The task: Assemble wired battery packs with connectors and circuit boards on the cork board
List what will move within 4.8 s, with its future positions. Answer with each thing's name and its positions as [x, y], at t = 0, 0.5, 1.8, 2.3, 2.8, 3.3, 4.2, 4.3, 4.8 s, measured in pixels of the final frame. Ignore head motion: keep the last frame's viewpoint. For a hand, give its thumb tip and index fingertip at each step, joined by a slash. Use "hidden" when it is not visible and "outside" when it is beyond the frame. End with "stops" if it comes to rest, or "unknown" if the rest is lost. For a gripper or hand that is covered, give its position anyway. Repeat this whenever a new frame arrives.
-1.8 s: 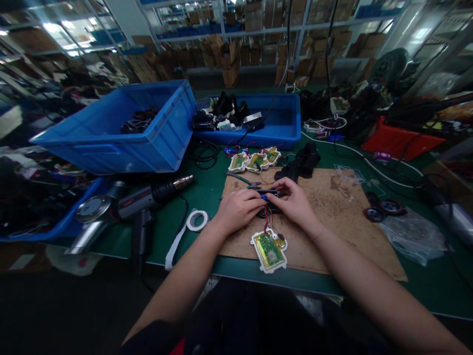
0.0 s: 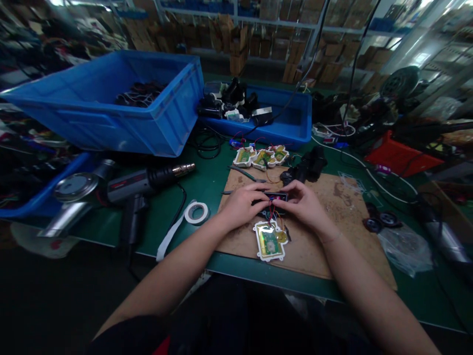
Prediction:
green circuit board in white display frame: [270, 241] [271, 241] [260, 239] [261, 238] [257, 234] [254, 233] [266, 222] [268, 225] [268, 234]
black plastic housing with wired battery: [274, 202] [277, 202] [281, 202] [281, 202] [280, 204] [280, 204] [276, 203] [277, 204] [286, 205]
left hand: [269, 202]/[272, 203] [275, 201]/[273, 199] [273, 205]/[276, 203] [275, 204]/[275, 202] [273, 202]/[277, 198] [271, 202]/[277, 202] [277, 242]/[282, 242] [282, 240]/[280, 240] [276, 205]/[277, 204]

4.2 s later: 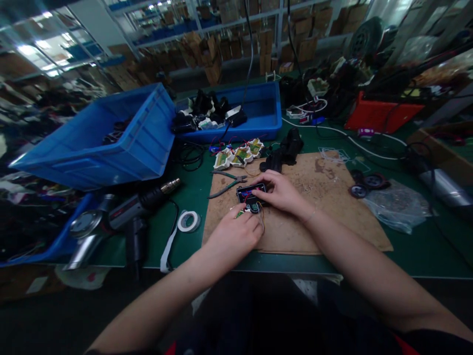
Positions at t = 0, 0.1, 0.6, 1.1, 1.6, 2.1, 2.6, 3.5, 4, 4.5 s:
green circuit board in white display frame: [242, 214] [244, 216] [243, 224] [247, 227] [245, 228] [239, 228] [240, 228] [240, 229] [241, 230] [235, 223]
left hand: [255, 230]/[262, 229] [259, 226]/[259, 227] [246, 196]/[249, 194] [253, 201]/[254, 194] [249, 209]/[254, 202] [254, 197]/[259, 193] [249, 195]/[256, 189] [243, 218]/[247, 212] [251, 212]/[258, 208] [253, 198]/[252, 196]

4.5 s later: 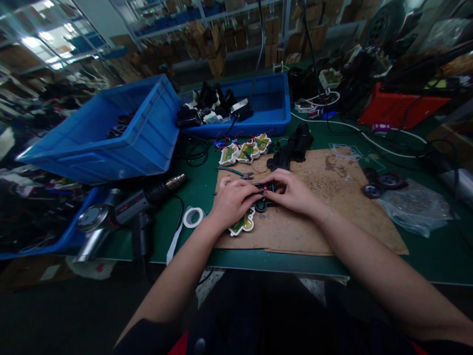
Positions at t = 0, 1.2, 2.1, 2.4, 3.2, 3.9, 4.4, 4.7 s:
green circuit board in white display frame: [242, 222] [238, 216] [240, 215] [244, 219] [245, 225] [246, 223] [235, 218] [230, 211]
left hand: [261, 196]/[260, 194] [256, 193]/[261, 189] [258, 189]/[258, 169] [258, 191]/[259, 171] [252, 194]/[255, 179] [254, 193]/[254, 175] [194, 197]/[197, 193] [242, 236]/[216, 217]
right hand: [265, 193]/[259, 185] [266, 192]/[259, 183] [257, 188]/[259, 184] [257, 191]/[259, 185] [261, 196]/[254, 193] [263, 214]/[251, 195] [258, 215]/[252, 195] [255, 212]/[252, 193]

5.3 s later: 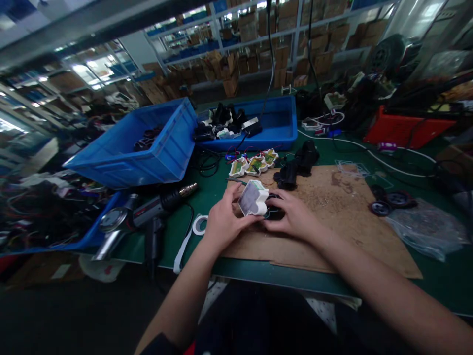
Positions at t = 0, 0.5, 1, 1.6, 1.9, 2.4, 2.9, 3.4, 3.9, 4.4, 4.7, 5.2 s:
green circuit board in white display frame: [253, 198] [263, 191] [264, 188] [262, 189] [261, 190] [262, 192] [264, 193] [264, 195] [264, 194] stops
black plastic housing with wired battery: [273, 208] [265, 204] [265, 203] [264, 203] [266, 206] stops
left hand: [260, 215]/[244, 183] [252, 182]/[261, 186] [247, 181]/[259, 186] [248, 208]/[249, 199] [258, 208]/[255, 199] [266, 215]/[257, 199] [265, 207]/[263, 197] [266, 212]/[259, 201] [256, 202]/[255, 182] [262, 199]/[263, 191] [255, 192]/[262, 190] [256, 189]/[263, 186]
right hand: [264, 222]/[261, 205] [264, 215]/[262, 200] [263, 214]/[264, 202] [262, 213]/[263, 204] [263, 214]/[263, 205] [264, 216]/[262, 204] stops

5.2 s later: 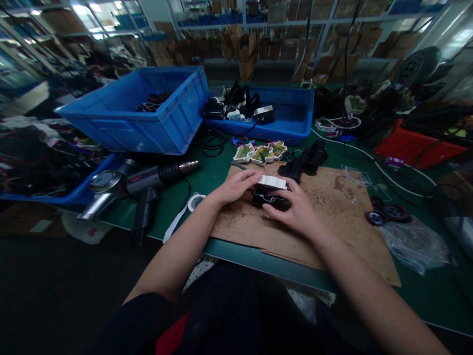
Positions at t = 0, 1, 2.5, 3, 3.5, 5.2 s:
green circuit board in white display frame: [273, 182] [272, 184] [272, 190] [273, 191] [271, 192] [269, 219]
black plastic housing with wired battery: [271, 197] [270, 198] [270, 202] [270, 203] [269, 203] [264, 205]
left hand: [262, 176]/[268, 176] [261, 181]/[269, 178] [264, 190]/[272, 181] [264, 193]/[273, 183] [262, 194]/[273, 184] [263, 227]/[272, 210]
right hand: [266, 207]/[267, 196] [266, 205]/[269, 197] [268, 206]/[278, 184] [268, 206]/[280, 187] [268, 207]/[279, 189] [274, 228]/[277, 199]

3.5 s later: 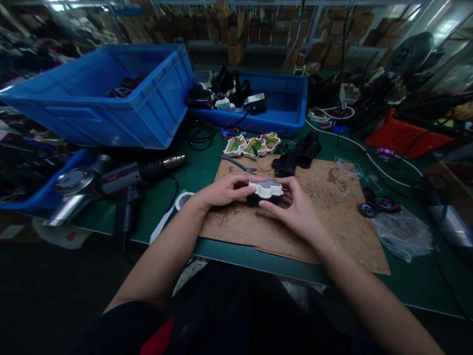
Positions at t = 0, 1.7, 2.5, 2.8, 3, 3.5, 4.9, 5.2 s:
green circuit board in white display frame: [265, 188] [263, 216] [266, 227] hidden hidden hidden hidden hidden
black plastic housing with wired battery: [263, 200] [258, 202] [270, 214] [262, 220] stops
black and silver electric screwdriver: [447, 219] [447, 219] [447, 219] [447, 219] [447, 219] [446, 208] outside outside
left hand: [256, 191]/[267, 179] [258, 226]/[267, 206] [253, 217]/[265, 201] [249, 235]/[265, 220] [262, 243]/[266, 220] [259, 228]/[266, 222] [260, 222]/[264, 226] [260, 222]/[264, 225]
right hand: [262, 205]/[273, 184] [269, 226]/[272, 195] [267, 232]/[268, 203] [268, 240]/[262, 219] [273, 248]/[269, 221] [429, 201]/[441, 196] outside outside

